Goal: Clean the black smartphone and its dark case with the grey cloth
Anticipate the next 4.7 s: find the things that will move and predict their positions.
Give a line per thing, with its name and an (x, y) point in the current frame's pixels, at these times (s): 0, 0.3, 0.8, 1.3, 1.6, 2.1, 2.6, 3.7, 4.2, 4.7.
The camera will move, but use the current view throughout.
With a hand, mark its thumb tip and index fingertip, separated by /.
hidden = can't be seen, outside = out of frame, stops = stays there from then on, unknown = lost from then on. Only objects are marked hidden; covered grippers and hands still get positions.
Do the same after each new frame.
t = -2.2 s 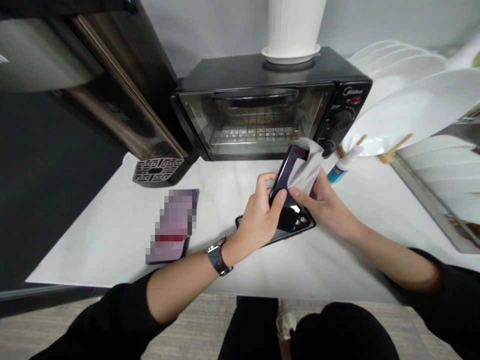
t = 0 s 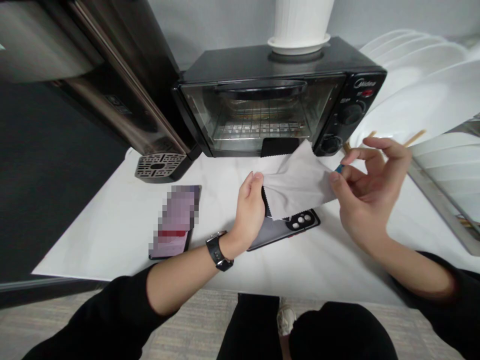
black smartphone: (281, 150) (285, 157) (296, 176) (291, 208) (296, 208) (305, 215) (301, 216) (288, 204) (298, 203) hidden
grey cloth: (297, 182) (285, 190) (303, 186) (308, 203) (303, 203) (324, 216) (316, 219) (294, 202) (303, 188) (296, 209)
left hand: (260, 173)/(266, 182) (270, 173)/(274, 183) (291, 188)/(279, 163) unknown
right hand: (331, 172)/(360, 141) (301, 195)/(292, 172) (299, 184)/(291, 183) (298, 188)/(293, 206) (298, 192)/(289, 200) (296, 200)/(280, 197) (294, 201)/(278, 213) (292, 202)/(287, 199) (289, 187)/(301, 205) (282, 213)/(288, 224)

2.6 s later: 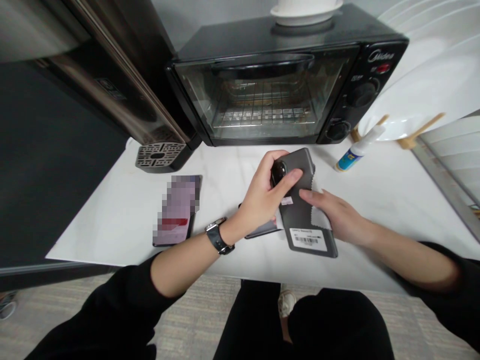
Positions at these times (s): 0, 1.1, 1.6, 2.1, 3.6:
black smartphone: (303, 205) (290, 193) (299, 191) hidden (272, 231)
grey cloth: (318, 208) (295, 191) (306, 175) (298, 197) (335, 200)
left hand: (301, 169)/(292, 159) (281, 161)/(285, 157) (276, 136)/(284, 140) unknown
right hand: (295, 189)/(279, 202) (294, 190)/(288, 187) (291, 174)/(303, 193) (283, 201)/(289, 212) (307, 217)/(315, 212)

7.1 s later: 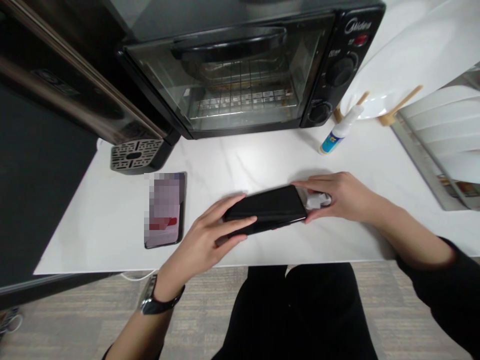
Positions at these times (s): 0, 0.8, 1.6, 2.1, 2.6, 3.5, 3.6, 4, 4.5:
black smartphone: (265, 210) (271, 211) (284, 205) (274, 216) (273, 216) (288, 207) (285, 204) (286, 205) (276, 210)
grey cloth: (317, 200) (341, 191) (264, 213) (298, 197) (297, 199) (264, 212) (263, 218) (265, 222) (299, 188)
dark phone case: (265, 213) (270, 216) (281, 210) (271, 220) (271, 220) (286, 210) (284, 207) (285, 209) (275, 213)
left hand: (242, 235)/(256, 220) (255, 238)/(240, 189) (257, 233)/(245, 187) (264, 238)/(247, 187) (264, 237)/(247, 186) (258, 231)/(245, 185) (257, 230)/(246, 185) (258, 230)/(245, 184) (262, 233)/(244, 183)
right hand: (304, 224)/(291, 186) (325, 206)/(324, 177) (245, 277)/(250, 217) (265, 245)/(274, 200) (258, 244)/(271, 198) (237, 256)/(252, 209) (236, 262)/(246, 216) (241, 265)/(252, 214) (261, 234)/(283, 193)

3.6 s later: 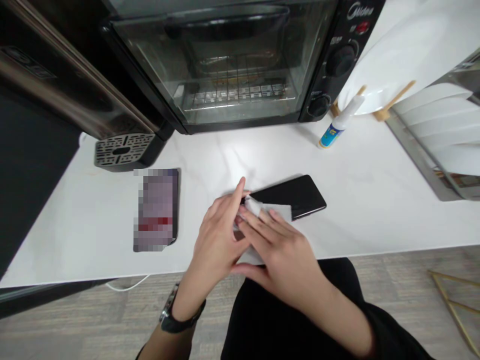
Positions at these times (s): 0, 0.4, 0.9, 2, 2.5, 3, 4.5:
black smartphone: (288, 199) (289, 200) (278, 206) (276, 207) (286, 201) (277, 207) (295, 225)
grey cloth: (265, 215) (267, 219) (302, 182) (303, 191) (265, 211) (299, 187) (314, 200)
dark phone case: (288, 201) (289, 202) (278, 208) (276, 209) (286, 203) (277, 209) (295, 225)
left hand: (258, 228)/(246, 179) (259, 228)/(246, 179) (263, 231)/(245, 178) (265, 230)/(247, 178) (258, 224)/(247, 178) (264, 229)/(246, 178) (283, 291)/(291, 240)
right hand: (237, 263)/(247, 213) (243, 265)/(252, 211) (263, 231)/(284, 188) (256, 237)/(273, 196) (240, 260)/(256, 206) (252, 251)/(269, 199) (318, 233)/(313, 201)

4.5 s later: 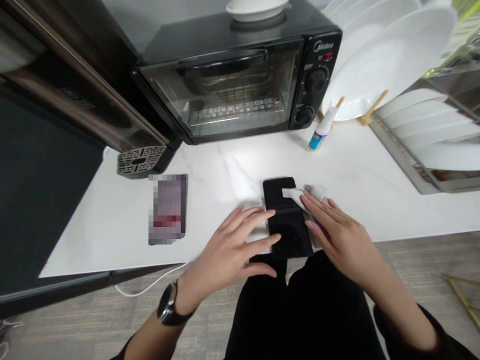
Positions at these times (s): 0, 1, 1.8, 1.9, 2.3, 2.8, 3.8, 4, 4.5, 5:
black smartphone: (286, 218) (272, 170) (264, 160) (262, 159) (258, 156) (265, 165) (253, 145) (254, 149) (251, 145) (260, 161)
grey cloth: (303, 196) hidden (291, 150) (291, 153) (275, 136) (280, 155) (277, 181) (270, 177) (279, 153) (278, 167)
dark phone case: (286, 218) (272, 171) (264, 161) (262, 160) (258, 157) (266, 166) (252, 148) (253, 151) (250, 147) (260, 162)
left hand: (276, 275)/(282, 231) (280, 189)/(278, 155) (277, 175)/(267, 135) (278, 174)/(266, 136) (274, 168)/(255, 134) (282, 178)/(269, 138) (248, 138)/(216, 101) (244, 136)/(222, 108) (240, 130)/(223, 105) (256, 141)/(240, 111)
right hand: (308, 225)/(301, 196) (275, 150)/(266, 162) (274, 157)/(280, 159) (274, 153)/(288, 161) (286, 142)/(274, 131) (275, 150)/(292, 166) (272, 168)/(272, 177) (268, 167)/(266, 179) (277, 147)/(272, 149) (272, 155)/(269, 164)

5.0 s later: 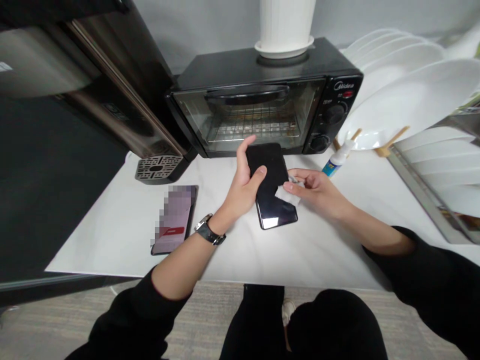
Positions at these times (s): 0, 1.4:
black smartphone: (271, 185) (289, 209)
grey cloth: (289, 193) (294, 183)
dark phone case: (271, 186) (289, 210)
left hand: (269, 166)/(257, 135) (292, 187)/(288, 158)
right hand: (284, 182)/(279, 188) (286, 176)/(287, 169)

